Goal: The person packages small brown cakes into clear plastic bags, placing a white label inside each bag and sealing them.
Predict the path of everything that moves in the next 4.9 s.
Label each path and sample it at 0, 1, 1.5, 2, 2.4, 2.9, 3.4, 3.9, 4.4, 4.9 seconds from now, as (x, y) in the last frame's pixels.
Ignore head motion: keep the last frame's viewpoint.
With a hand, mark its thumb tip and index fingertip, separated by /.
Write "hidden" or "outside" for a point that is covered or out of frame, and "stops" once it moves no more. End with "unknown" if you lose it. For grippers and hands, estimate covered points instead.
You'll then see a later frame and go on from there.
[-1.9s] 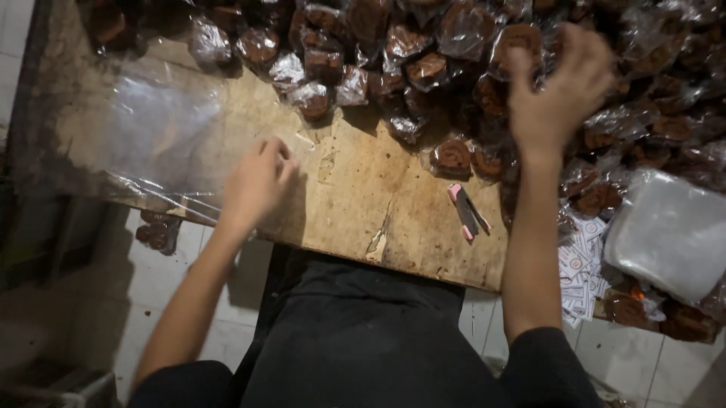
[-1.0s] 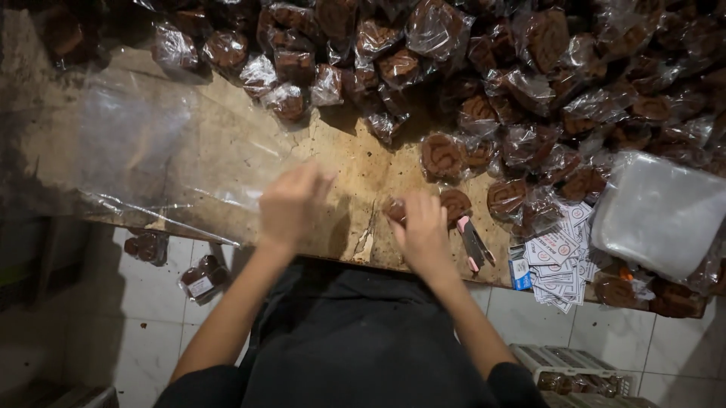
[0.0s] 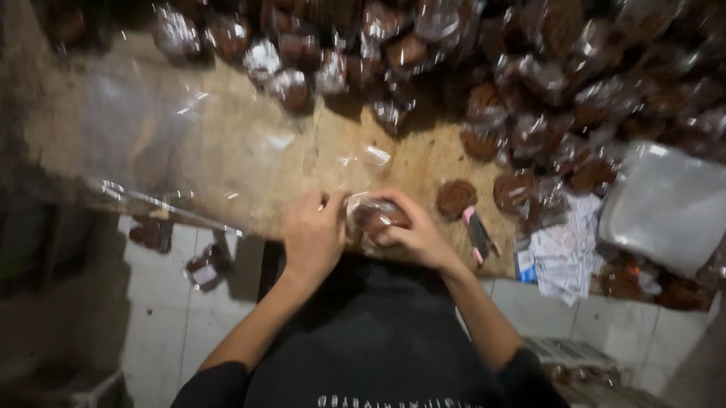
clear plastic bag: (306, 181) (323, 182) (309, 176) (301, 179) (299, 184) (327, 187) (336, 185) (339, 191) (334, 191) (341, 186)
wrapped brown roll cake: (380, 221) (377, 208) (350, 201) (343, 199) (331, 198) (332, 187) (317, 171) (320, 178) (323, 185) (327, 192)
wrapped brown roll cake: (456, 198) (456, 198) (492, 156) (428, 164) (381, 197) (377, 188) (359, 162) (362, 170) (370, 173) (368, 175)
wrapped brown roll cake: (391, 113) (391, 113) (391, 113) (391, 113) (391, 113) (391, 113) (391, 113) (407, 100) (430, 147) (438, 171)
left hand: (341, 207)/(346, 197) (367, 225)/(368, 183) (357, 211)/(356, 187) (349, 205)/(344, 177) (373, 196)/(358, 167) (366, 198)/(382, 171) (362, 161)/(355, 135) (366, 139)/(352, 121) (370, 114)/(361, 89) (420, 237)/(396, 180)
right hand: (379, 242)/(371, 199) (375, 205)/(371, 209) (461, 152)/(487, 146) (404, 173)/(438, 145) (380, 211)/(386, 174) (391, 177)/(382, 165) (365, 224)/(367, 199) (370, 109)/(422, 104) (420, 147)/(439, 137) (416, 175)/(444, 143)

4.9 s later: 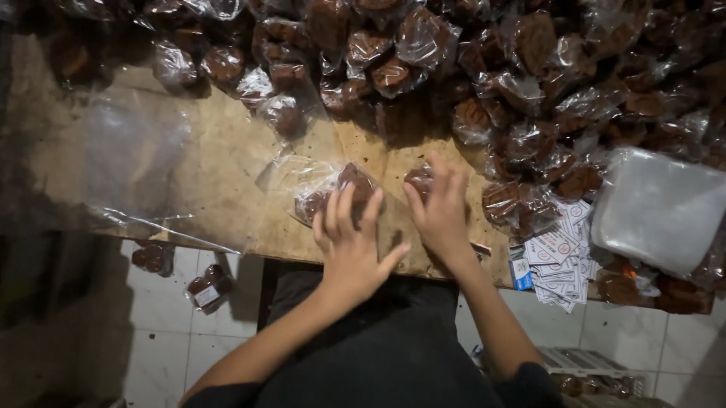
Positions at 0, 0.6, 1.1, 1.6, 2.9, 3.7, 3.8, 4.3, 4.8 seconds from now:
clear plastic bag: (329, 198) (325, 192) (321, 194) (325, 197) (326, 171) stops
wrapped brown roll cake: (314, 205) (309, 188) (306, 187) (291, 188) (274, 141) (277, 150) stops
wrapped brown roll cake: (355, 187) (347, 167) (345, 167) (323, 160) (309, 121) stops
wrapped brown roll cake: (423, 181) (376, 218) (354, 216) (328, 197) (318, 155) (321, 164) stops
wrapped brown roll cake: hidden hidden hidden hidden hidden (437, 227) (429, 221) (384, 222) (395, 255)
left hand: (408, 246)/(382, 191) (351, 228)/(350, 219) (353, 243)/(330, 248) (377, 296)/(376, 305) (324, 156)/(339, 121) (446, 238)/(437, 223) (445, 231)/(440, 201) (392, 201)/(390, 196) (390, 192)/(397, 206)
right hand: (402, 186)/(428, 154) (386, 194)/(370, 200) (347, 238)/(356, 198) (352, 207)/(324, 175) (401, 174)/(395, 150) (462, 189)/(463, 178) (475, 184)/(477, 167) (448, 201)/(452, 187) (406, 235)/(400, 232)

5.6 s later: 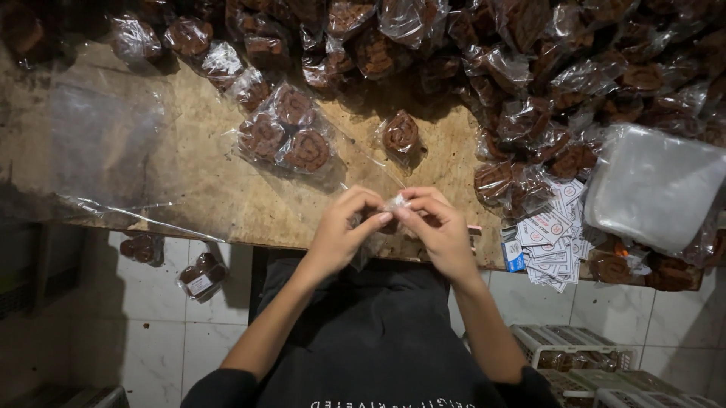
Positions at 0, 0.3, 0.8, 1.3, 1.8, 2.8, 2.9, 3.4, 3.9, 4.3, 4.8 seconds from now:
pink and black stapler: (472, 236) (472, 236) (454, 199) (440, 191) (443, 150) (467, 185) stops
clear plastic bag: (309, 153) (309, 153) (309, 153) (309, 153) (309, 153) (312, 160) (315, 159) (320, 167) (316, 174) (306, 169) (314, 171)
wrapped brown roll cake: (400, 133) (400, 133) (400, 133) (400, 133) (400, 133) (397, 203) (418, 182) (439, 200) (382, 224) (354, 210) (332, 200)
left hand: (392, 215)/(388, 210) (395, 219)/(397, 202) (382, 214)/(389, 203) (406, 225)/(408, 215) (404, 231)/(396, 189) (359, 191)/(365, 180) (382, 217)/(366, 203) (374, 236)/(366, 221) (371, 235)/(369, 231) (357, 232)/(354, 228) (352, 267)/(342, 258)
right hand: (396, 212)/(397, 211) (397, 201)/(392, 216) (464, 187)/(454, 180) (445, 182)/(417, 200) (422, 128)/(454, 117) (373, 221)/(395, 179) (391, 190)/(439, 150) (423, 208)/(447, 177) (369, 230)/(370, 226) (364, 196)/(361, 192) (333, 208)/(344, 173)

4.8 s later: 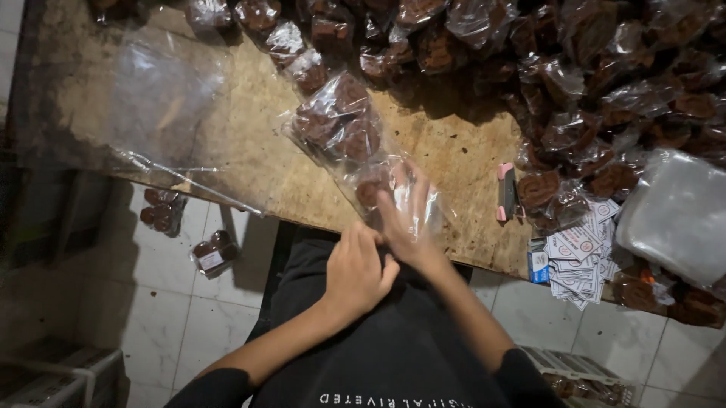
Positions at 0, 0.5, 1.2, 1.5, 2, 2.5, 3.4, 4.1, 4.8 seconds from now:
clear plastic bag: (361, 159) (358, 171) (357, 167) (366, 176) (375, 177) (374, 177) (384, 161) (388, 173) (399, 170)
wrapped brown roll cake: (314, 122) (317, 139) (321, 156) (328, 148) (328, 145) (326, 132) (339, 142) (335, 139) (337, 135)
wrapped brown roll cake: (347, 96) (348, 110) (354, 124) (360, 122) (363, 115) (363, 108) (364, 110) (369, 108) (370, 106)
wrapped brown roll cake: (356, 138) (355, 150) (363, 158) (366, 155) (369, 152) (367, 147) (381, 143) stops
wrapped brown roll cake: hidden hidden (430, 51) (430, 51) (448, 76) (448, 119) (423, 181) (412, 165) (419, 161)
left hand: (386, 256)/(378, 245) (394, 278)/(386, 283) (385, 194)/(381, 149) (382, 194)/(380, 149) (383, 192)/(383, 149) (377, 182)/(380, 138) (469, 226)/(481, 194) (404, 186)/(418, 161) (411, 182)/(422, 155)
right hand: (377, 196)/(391, 164) (363, 205)/(351, 183) (394, 193)/(388, 213) (462, 241)/(434, 247) (421, 97)/(437, 61) (422, 127)/(457, 91) (428, 200)/(438, 196) (417, 193)/(433, 175) (571, 239)/(606, 241)

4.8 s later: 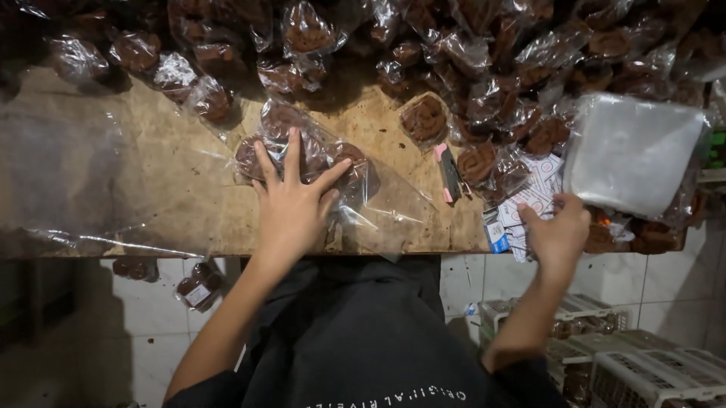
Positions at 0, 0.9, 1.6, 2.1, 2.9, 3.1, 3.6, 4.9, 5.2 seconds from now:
pink and black stapler: (449, 173) (449, 173) (449, 173) (449, 173) (449, 173) (449, 173) (449, 173) (433, 169) (392, 144)
clear plastic bag: (329, 179) (315, 178) (321, 184) (307, 196) (346, 235) (356, 236) (364, 228) (365, 227) (371, 235)
white printed label: (538, 206) (395, 224) (326, 168) (350, 182) (363, 194) (366, 198) (374, 205) (365, 212) (382, 219)
wrapped brown roll cake: (256, 159) (250, 154) (257, 163) (249, 158) hidden hidden hidden (355, 261) (361, 271)
wrapped brown roll cake: (281, 121) (278, 117) (284, 124) hidden hidden hidden hidden (392, 250) (398, 258)
wrapped brown roll cake: (304, 156) (295, 151) (300, 159) hidden hidden hidden hidden (349, 228) hidden
wrapped brown roll cake: hidden (307, 192) (326, 206) (327, 217) hidden hidden hidden hidden hidden
wrapped brown roll cake: (347, 165) (341, 166) (348, 163) hidden hidden hidden hidden (394, 196) hidden
left hand: (339, 193)/(345, 161) (370, 231)/(368, 230) (337, 197)/(351, 175) (337, 176)/(391, 121) (386, 189)/(382, 167) (381, 240)/(383, 206) (392, 216)/(387, 176) (369, 189)/(371, 185) (379, 190)/(367, 173)
right hand: (522, 203)/(557, 197) (420, 225)/(419, 215) (364, 204)/(363, 186) (368, 221)/(347, 209) (351, 246)/(338, 239) (371, 222)/(373, 208) (391, 185)/(387, 209) (441, 146)/(431, 149) (417, 114)/(372, 156)

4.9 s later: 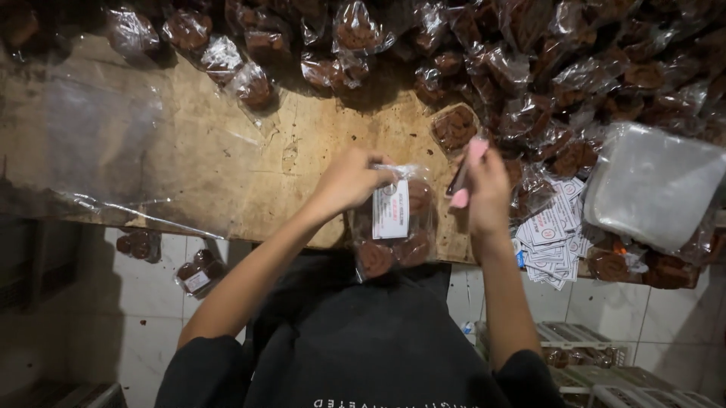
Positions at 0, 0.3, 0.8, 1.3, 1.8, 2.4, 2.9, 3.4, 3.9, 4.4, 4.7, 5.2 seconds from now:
pink and black stapler: (467, 173) (447, 143) (448, 145) (435, 155) (449, 215) stops
clear plastic bag: (392, 223) (401, 230) (406, 238) (252, 302) (166, 245) hidden hidden hidden hidden hidden hidden hidden
clear plastic bag: hidden hidden hidden hidden hidden (225, 161) (201, 172) (226, 184) (224, 166) (223, 151) (231, 153) (272, 185)
white printed label: (390, 210) (408, 218) (422, 229) (265, 298) hidden hidden hidden hidden hidden hidden hidden hidden
wrapped brown roll cake: (374, 257) (382, 267) (392, 275) (209, 331) hidden hidden hidden hidden hidden hidden hidden hidden
wrapped brown roll cake: hidden hidden hidden hidden (499, 15) (341, 189) (341, 189) (341, 189) (341, 189) (317, 205) (342, 198) (332, 209)
wrapped brown roll cake: hidden hidden hidden hidden hidden hidden hidden (420, 163) (387, 159) (426, 178) stops
left hand: (397, 187)/(399, 184) (409, 189)/(398, 171) (411, 190)/(400, 176) (289, 281)/(300, 236) (335, 190)/(339, 151) (311, 180)/(302, 186) (260, 154)/(242, 187) (323, 193)/(318, 180) (304, 183)/(298, 187) (305, 201)/(298, 192) (308, 188)/(298, 194) (326, 216)/(329, 210)
right hand: (474, 153)/(462, 156) (463, 116)/(410, 154) (430, 120)/(418, 160) (420, 151)/(442, 158) (475, 22)/(532, 5) (420, 168)/(433, 149) (373, 187)/(391, 152) (416, 175)/(430, 137) (371, 172)/(388, 160) (299, 216)/(327, 202) (347, 208)/(336, 181) (334, 206)/(336, 170)

